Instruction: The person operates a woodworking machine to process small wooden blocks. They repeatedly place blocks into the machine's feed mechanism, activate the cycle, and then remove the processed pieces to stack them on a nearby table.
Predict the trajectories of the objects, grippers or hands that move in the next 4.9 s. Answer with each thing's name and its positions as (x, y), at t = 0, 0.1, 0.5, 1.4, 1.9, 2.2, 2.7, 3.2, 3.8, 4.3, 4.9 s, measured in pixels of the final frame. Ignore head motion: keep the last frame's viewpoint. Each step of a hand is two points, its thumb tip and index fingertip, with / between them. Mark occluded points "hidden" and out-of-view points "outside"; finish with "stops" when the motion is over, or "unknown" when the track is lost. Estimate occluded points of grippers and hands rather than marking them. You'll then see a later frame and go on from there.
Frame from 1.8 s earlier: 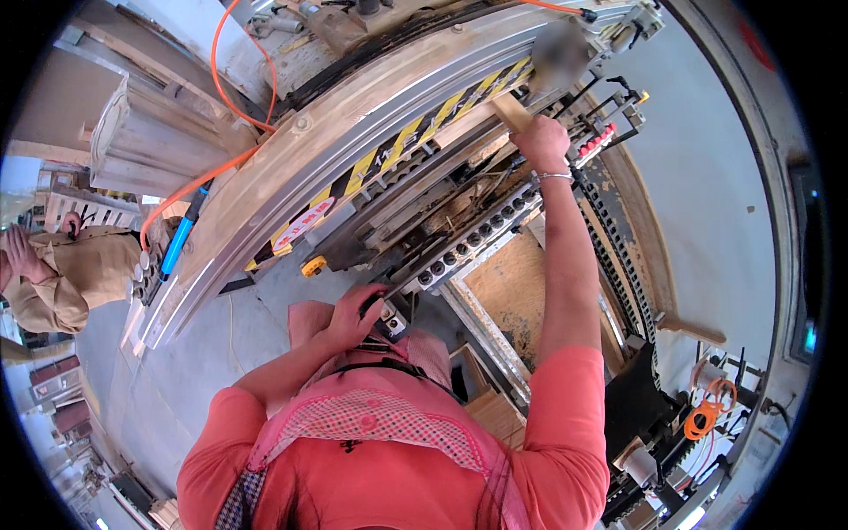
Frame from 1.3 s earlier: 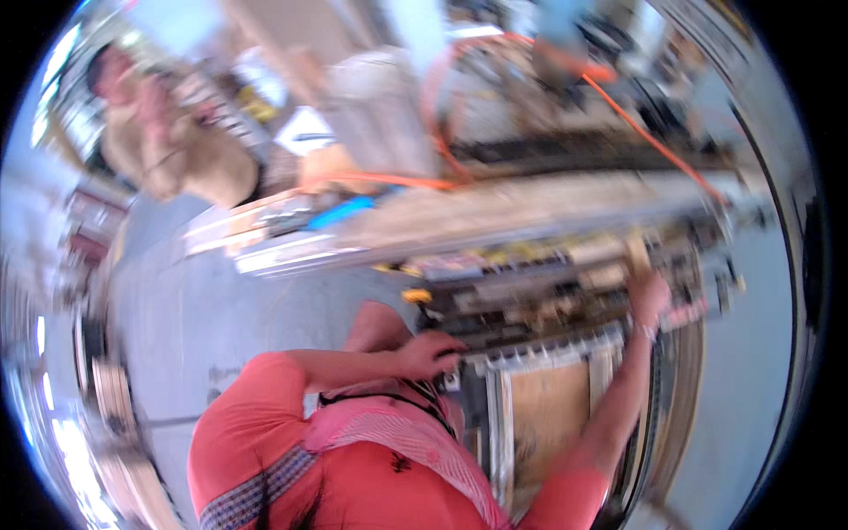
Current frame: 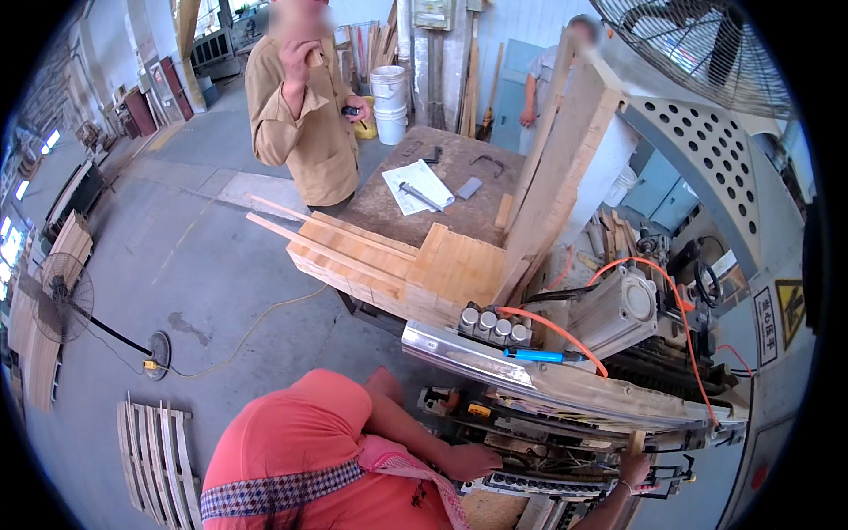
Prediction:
small wooden block: (636, 444) (636, 445) (632, 443) (637, 445) (633, 443) (634, 441) (586, 483) (449, 509) (449, 501) (447, 504) (456, 504)
left hand: (488, 475)/(499, 467) (488, 474)/(500, 466) (484, 472)/(497, 466) (491, 473)/(504, 466) (485, 470)/(500, 463) (488, 471)/(499, 463) (503, 488)/(517, 482) (458, 503)/(469, 501) (464, 496)/(472, 497) (464, 500)/(470, 500) (463, 506)/(471, 505)
right hand: (626, 453)/(637, 459) (625, 452)/(636, 459) (623, 452)/(635, 457) (622, 454)/(636, 458) (622, 452)/(634, 456) (623, 453)/(634, 458) (558, 502)/(568, 507) outside outside outside outside

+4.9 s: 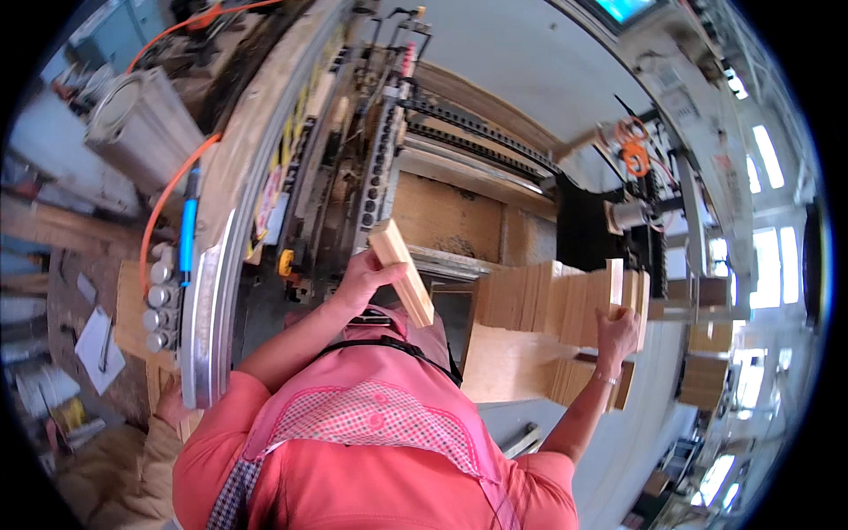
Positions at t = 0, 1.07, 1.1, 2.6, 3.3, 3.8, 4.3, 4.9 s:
small wooden block: (401, 273) (345, 232) (342, 237) (348, 240) (355, 228) (351, 236) (349, 246) (216, 409)
small wooden block: (613, 291) (389, 81) (386, 75) (353, 65) (358, 66) (351, 62) (354, 65) (351, 69)
left hand: (402, 267)/(401, 254) (323, 217)/(338, 210) (318, 221)/(338, 213) (355, 241)/(359, 240) (367, 220)/(364, 235) (359, 233)/(360, 234) (363, 243)/(360, 244) (214, 400)/(214, 400)
right hand: (601, 312)/(619, 313) (398, 106)/(401, 91) (396, 97)/(400, 83) (358, 85)/(369, 74) (360, 76)/(371, 69) (359, 81)/(369, 69) (357, 77)/(369, 68) (365, 75)/(370, 57)

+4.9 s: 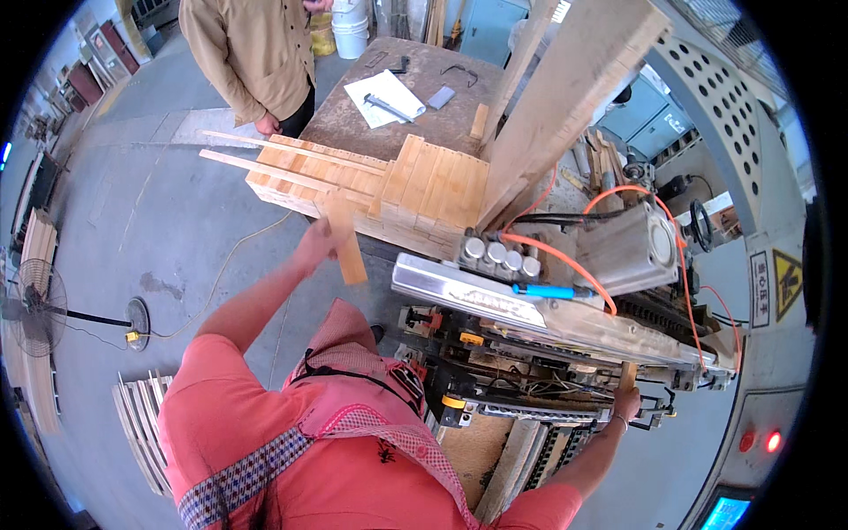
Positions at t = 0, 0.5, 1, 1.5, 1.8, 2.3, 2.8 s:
small wooden block: (343, 238) (378, 181) (381, 191) (384, 192) (384, 192) hidden hidden
small wooden block: (627, 379) (620, 394) (620, 394) (620, 394) (620, 394) (620, 394) (632, 389)
left hand: (345, 233)/(343, 231) (377, 180)/(377, 180) (379, 195)/(378, 199) (393, 151)/(392, 151) (424, 138)/(427, 138) (404, 136)/(408, 135) (404, 143)/(406, 129)
right hand: (617, 386)/(632, 386) (607, 429)/(625, 424) (576, 476)/(589, 476) (561, 482)/(573, 481) (558, 482)/(565, 480) (567, 469)/(574, 474) (612, 412)/(624, 409)

